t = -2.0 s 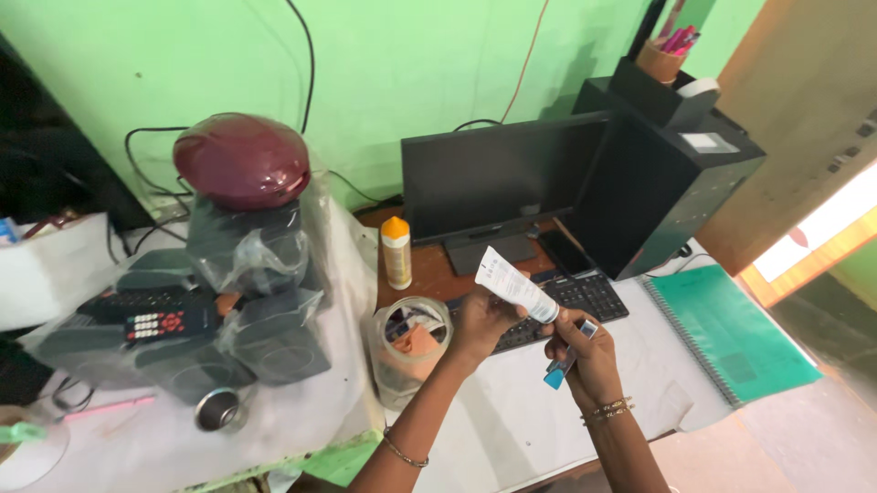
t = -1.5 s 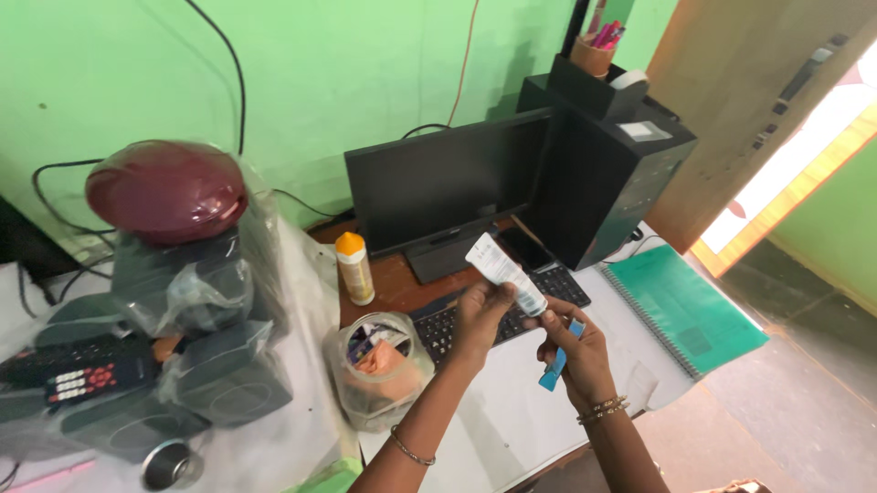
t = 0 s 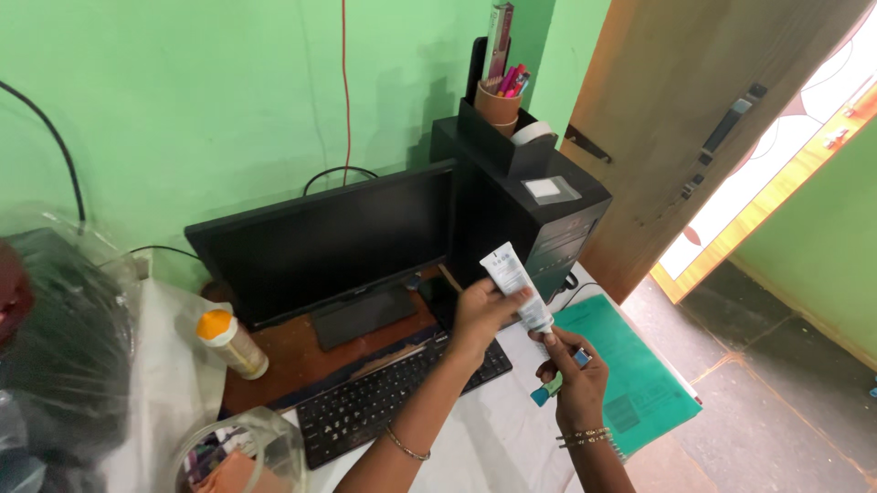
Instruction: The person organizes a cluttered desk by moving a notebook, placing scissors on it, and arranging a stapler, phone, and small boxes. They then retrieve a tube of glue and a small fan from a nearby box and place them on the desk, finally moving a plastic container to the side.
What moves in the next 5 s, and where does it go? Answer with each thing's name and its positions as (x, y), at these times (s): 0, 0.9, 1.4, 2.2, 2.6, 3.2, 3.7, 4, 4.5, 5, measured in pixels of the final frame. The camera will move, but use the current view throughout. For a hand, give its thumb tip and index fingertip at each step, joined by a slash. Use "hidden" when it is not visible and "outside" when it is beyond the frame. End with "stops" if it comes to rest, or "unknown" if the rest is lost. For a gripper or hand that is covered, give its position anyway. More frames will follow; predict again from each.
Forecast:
white glue tube: (517, 288) (536, 236) (511, 240) (516, 236) (491, 237) (509, 257) (501, 232) (504, 233) (505, 233) (458, 266)
blue and silver stapler: (559, 378) (581, 320) (583, 298) (572, 244) (556, 277) (597, 287) (563, 223) (539, 226) (546, 226) (579, 234)
left hand: (527, 291)/(525, 284) (556, 269)/(557, 263) (515, 262)/(524, 259) (543, 264)/(528, 252) (523, 257)/(506, 252) (533, 282)/(523, 271) (523, 253)/(515, 247) (525, 253)/(517, 245) (522, 252)/(518, 248) (474, 279)/(472, 271)
right hand: (551, 336)/(544, 331) (566, 287)/(563, 282) (607, 287)/(595, 284) (593, 238)/(592, 233) (553, 290)/(558, 272) (601, 290)/(585, 287) (562, 238)/(560, 210) (541, 250)/(556, 207) (544, 246)/(551, 225) (581, 250)/(568, 254)

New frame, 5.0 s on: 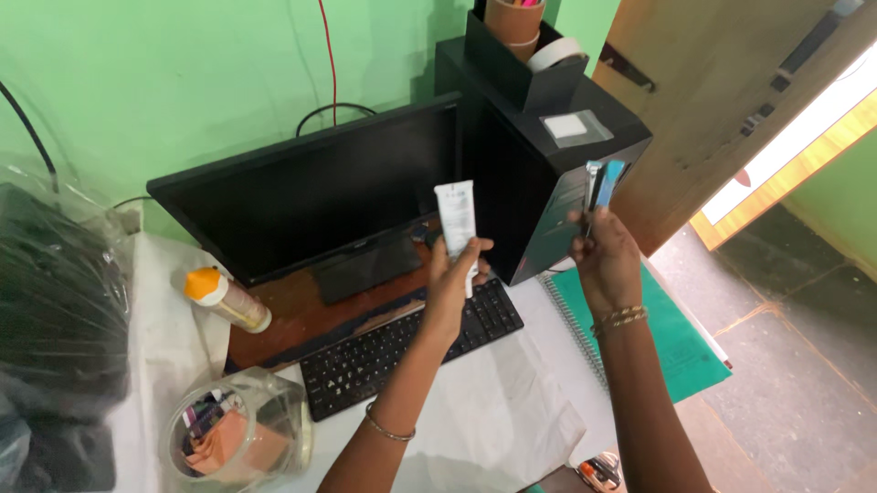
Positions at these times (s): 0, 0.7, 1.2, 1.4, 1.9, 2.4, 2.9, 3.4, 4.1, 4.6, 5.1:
white glue tube: (458, 225) (447, 318) (471, 320) (491, 313) (523, 284) (546, 238) (575, 149) (556, 106) (555, 71) (600, 5) (576, 31)
blue and silver stapler: (600, 194) (553, 326) (552, 330) (551, 343) stops
left hand: (475, 241)/(475, 230) (460, 333)/(457, 332) (482, 339)/(481, 336) (502, 343)/(498, 324) (532, 308)/(539, 294) (567, 253)/(566, 234) (536, 169)/(523, 137) (506, 124)/(514, 149) (514, 127)/(521, 142) (552, 164)/(531, 126) (559, 178)/(496, 102)
right hand: (602, 207)/(586, 212) (555, 340)/(564, 337) (556, 347)/(569, 338) (564, 342)/(565, 333) (534, 336)/(543, 313) (582, 286)/(587, 261) (638, 154)/(639, 147) (619, 72)/(612, 73) (552, 72)/(554, 44) (607, 9)/outside (588, 31)/outside

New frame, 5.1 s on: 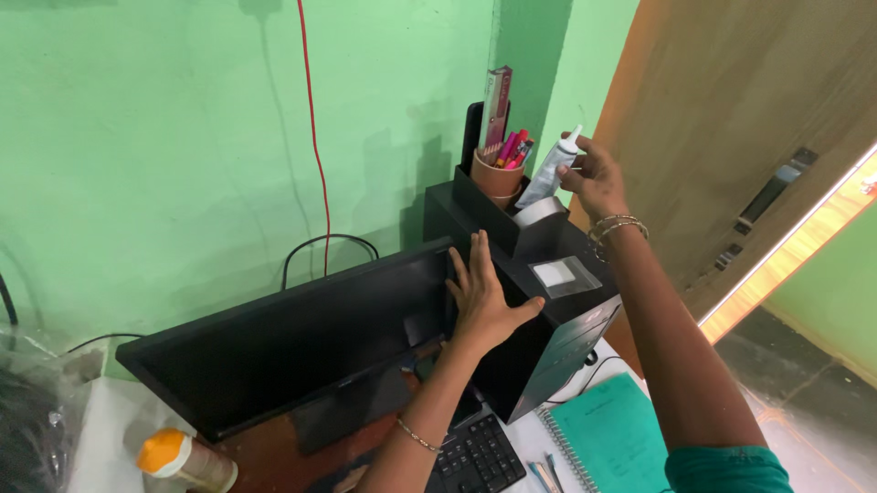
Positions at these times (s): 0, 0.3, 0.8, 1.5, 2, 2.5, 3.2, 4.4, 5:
left hand: (542, 304)/(478, 232) (543, 297)/(472, 234) (544, 296)/(474, 234) (543, 291)/(473, 232) (536, 286)/(472, 231) (521, 368)/(510, 332) (522, 475)/(524, 415) outside outside
right hand: (558, 168)/(565, 138) (551, 180)/(554, 161) (551, 177)/(550, 160) (583, 180)/(580, 172) (600, 270)/(595, 246) (535, 416)/(544, 371) outside/(526, 430) outside outside

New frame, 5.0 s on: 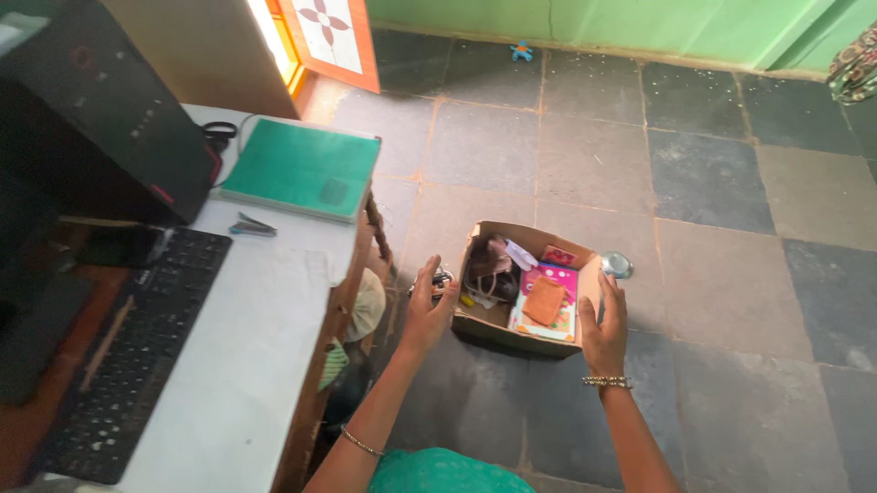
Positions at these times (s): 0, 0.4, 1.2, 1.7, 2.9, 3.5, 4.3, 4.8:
open cardboard box: (528, 290) (528, 290) (528, 290) (528, 290) (565, 305) (561, 315) stops
brown handbag with straps: (489, 259) (489, 259) (489, 259) (489, 259) (489, 259) (489, 259) (513, 301) (504, 329)
black mug with handle: (504, 286) (504, 286) (504, 286) (504, 286) (504, 286) (504, 286) (515, 294) (522, 299)
left hand: (455, 284)/(437, 257) (534, 310)/(508, 278) (519, 338)/(504, 308) (500, 317)/(486, 292) (481, 326)/(478, 290) (484, 316)/(482, 283) stops
right hand: (583, 299)/(601, 276) (647, 337)/(658, 311) (602, 365)/(615, 343) (556, 337)/(571, 322) (548, 381)/(536, 367) (530, 323)/(535, 311) (537, 304)/(533, 298) (519, 316)/(520, 314)

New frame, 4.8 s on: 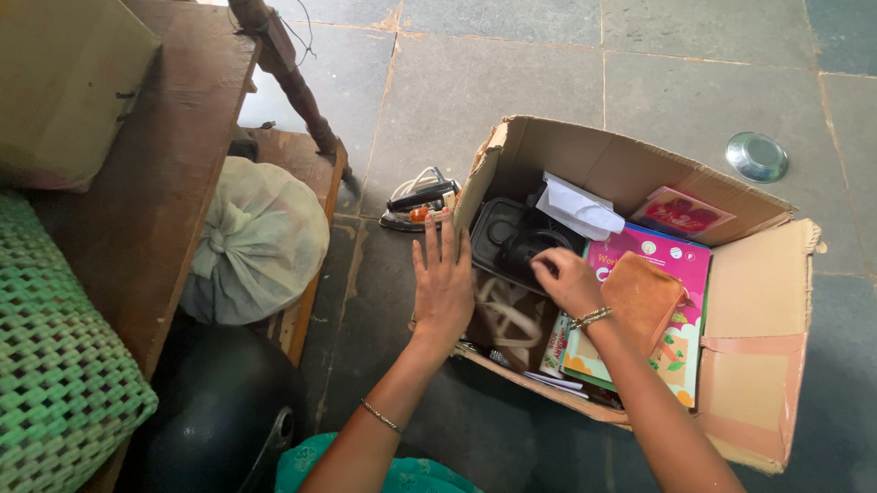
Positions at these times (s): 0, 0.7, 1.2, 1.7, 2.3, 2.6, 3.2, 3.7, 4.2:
black mug with handle: (534, 253) (522, 262) (530, 269) (598, 201) (640, 219) (599, 233) (497, 222) stops
small black fan: (552, 227) (552, 227) (552, 227) (552, 227) (552, 227) (552, 227) (552, 227) (552, 227) (562, 197)
left hand: (469, 269)/(461, 227) (460, 274)/(456, 228) (472, 278)/(458, 227) (454, 270)/(455, 221) (451, 269)/(449, 222) (454, 267)/(452, 222) (468, 275)/(454, 224) (467, 269)/(456, 220) (459, 270)/(450, 224)
right hand: (534, 267)/(537, 261) (536, 274)/(544, 260) (547, 261)/(546, 262) (645, 211)/(641, 221) (654, 210)/(650, 219) (636, 217)/(634, 229) (504, 237)/(515, 224) (538, 239)/(553, 216) (543, 247)/(564, 194)

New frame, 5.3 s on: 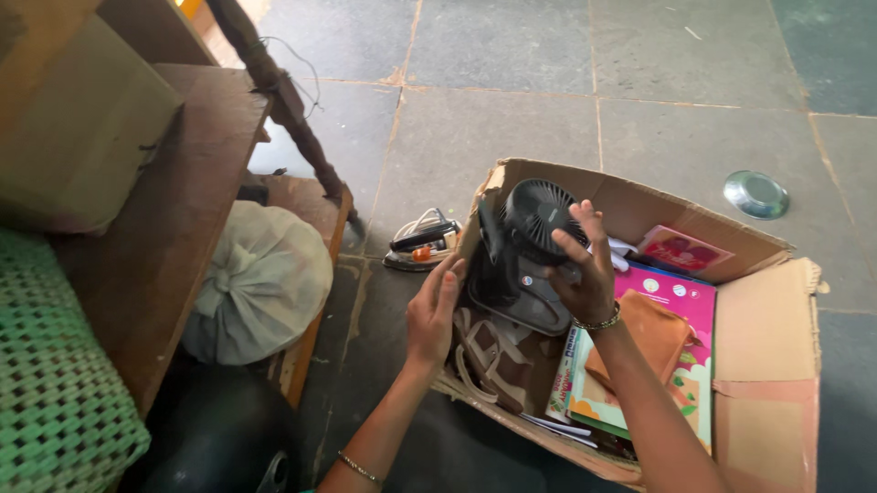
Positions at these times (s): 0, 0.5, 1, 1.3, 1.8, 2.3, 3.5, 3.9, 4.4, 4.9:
small black fan: (544, 222) (519, 247) (521, 251) (514, 257) (448, 240) (459, 249) (708, 219) (781, 197) hidden hidden
left hand: (449, 275)/(454, 256) (489, 280)/(467, 239) (512, 306)/(495, 268) (516, 303)/(502, 269) (468, 273)/(450, 252) (472, 285)/(455, 261) (612, 244)/(592, 198) (619, 230)/(550, 119) (474, 402)/(298, 170) unknown
right hand: (547, 265)/(557, 234) (568, 256)/(553, 251) (566, 256)/(564, 249) (549, 262)/(570, 246) (516, 279)/(525, 264) (500, 297)/(512, 286) (669, 224)/(670, 191) (675, 193)/(678, 143) (589, 249)/(566, 149) unknown

